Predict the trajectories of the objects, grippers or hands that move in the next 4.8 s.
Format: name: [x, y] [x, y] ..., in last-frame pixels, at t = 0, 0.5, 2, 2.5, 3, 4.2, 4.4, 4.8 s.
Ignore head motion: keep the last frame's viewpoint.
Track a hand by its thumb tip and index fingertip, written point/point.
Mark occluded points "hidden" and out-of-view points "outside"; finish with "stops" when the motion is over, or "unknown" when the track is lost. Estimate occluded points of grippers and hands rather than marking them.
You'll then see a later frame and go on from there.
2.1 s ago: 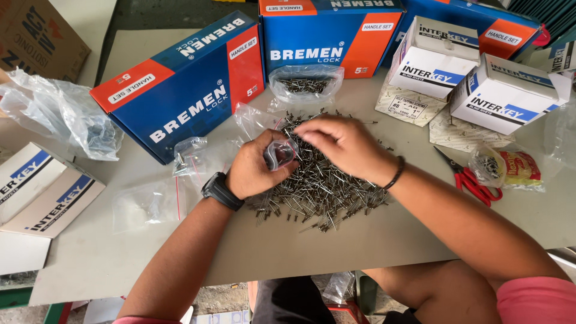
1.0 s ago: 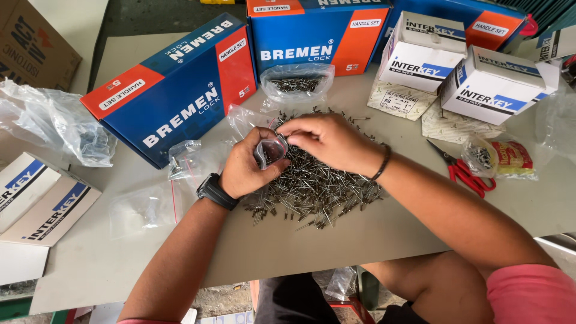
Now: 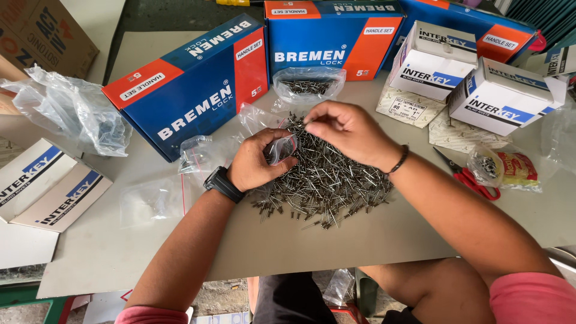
small clear zip bag of rivets: [280, 151] [276, 148] [277, 149] [260, 149] [272, 147] [281, 151] [293, 163] [296, 165]
left hand: [295, 161]/[292, 137] [293, 160]/[285, 141] [293, 160]/[286, 137] [273, 129]/[263, 124] [292, 161]/[281, 135] [300, 161]/[289, 139] [301, 167]/[295, 144] [305, 166]/[301, 145]
right hand: [310, 128]/[306, 127] [311, 142]/[308, 128] [307, 132]/[303, 121] [347, 171]/[348, 170] [346, 169]/[346, 167] [315, 129]/[305, 119] [331, 178]/[326, 155] [336, 160]/[332, 156]

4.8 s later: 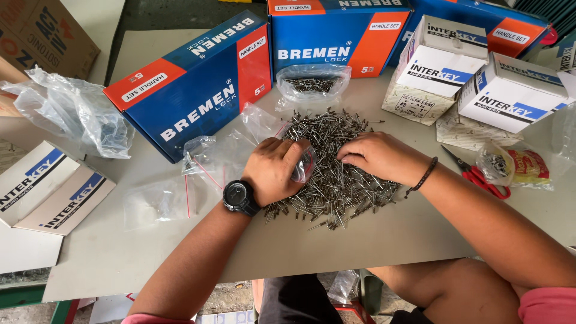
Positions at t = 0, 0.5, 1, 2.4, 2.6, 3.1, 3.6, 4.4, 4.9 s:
small clear zip bag of rivets: [303, 167] [306, 167] [295, 156] [288, 152] [289, 153] [289, 154] [289, 153] [273, 149] [273, 146]
left hand: [313, 167]/[308, 146] [312, 166]/[314, 142] [307, 160]/[291, 119] [306, 159]/[296, 144] [307, 159]/[296, 145] [308, 160]/[298, 147] [309, 160]/[298, 146] [296, 145]/[286, 137] [297, 145]/[283, 132]
right hand: [344, 160]/[339, 156] [346, 137]/[338, 133] [319, 145]/[306, 138] [330, 150]/[326, 139] [351, 183]/[348, 163] [355, 157]/[348, 155] [337, 125]/[333, 119] [345, 145]/[343, 125] [355, 156]/[353, 158]

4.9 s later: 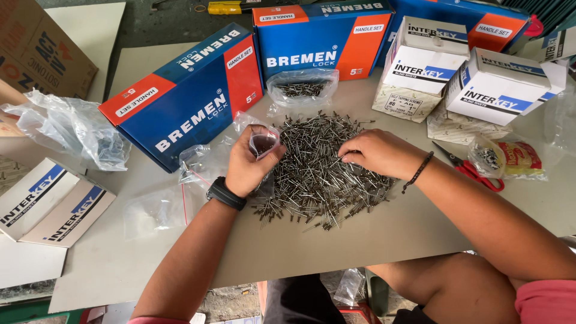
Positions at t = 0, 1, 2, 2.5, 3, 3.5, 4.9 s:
small clear zip bag of rivets: [264, 151] [276, 151] [278, 157] [255, 164] [256, 170] [248, 175] [298, 157]
metal blind rivet: hidden hidden hidden hidden [304, 169] [305, 152] hidden
left hand: [286, 148]/[272, 137] [293, 160]/[281, 143] [295, 175]/[289, 148] [269, 152]/[269, 137] [264, 149]/[247, 144] [229, 158]/[206, 155] [298, 142]/[310, 143]
right hand: [343, 156]/[342, 158] [309, 128]/[301, 120] [309, 170]/[307, 165] [314, 184]/[308, 175] [314, 165]/[308, 164] [317, 153]/[313, 147] [362, 144]/[359, 138]

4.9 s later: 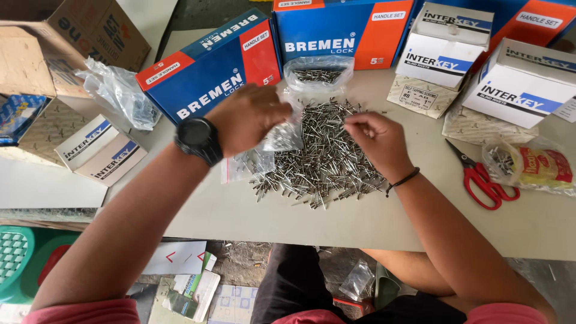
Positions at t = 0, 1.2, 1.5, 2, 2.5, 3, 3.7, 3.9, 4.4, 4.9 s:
small clear zip bag of rivets: [283, 131] [301, 143] [307, 146] [308, 149] stops
left hand: [283, 117]/[293, 119] [314, 151]/[289, 105] [307, 138]/[303, 130] [310, 144]/[306, 137] [311, 143]/[308, 139] [310, 144]/[307, 142] [312, 146]/[311, 143] [315, 147]/[314, 141] [313, 148]/[312, 145] [309, 143]/[307, 141]
right hand: [348, 126]/[345, 120] [318, 141]/[316, 135] [324, 138]/[322, 135] [326, 137]/[323, 133] [322, 140]/[319, 136] [320, 144]/[316, 139] [321, 142]/[318, 138] [321, 142]/[317, 137] [319, 143]/[316, 139] [322, 138]/[316, 136]

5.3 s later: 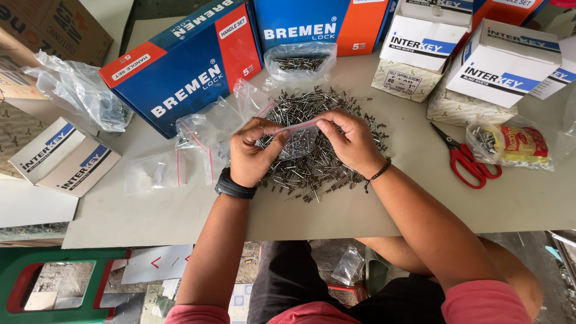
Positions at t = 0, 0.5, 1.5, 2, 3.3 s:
small clear zip bag of rivets: [297, 141] [304, 137] [311, 179] [328, 241] [421, 90]
left hand: [289, 133]/[286, 133] [279, 132]/[281, 130] [301, 173]/[304, 172] [304, 238]/[310, 235] [231, 212]/[240, 199]
right hand: [323, 121]/[315, 123] [329, 117]/[318, 119] [333, 169]/[333, 167] [363, 241]/[356, 233] [530, 84]/[523, 77]

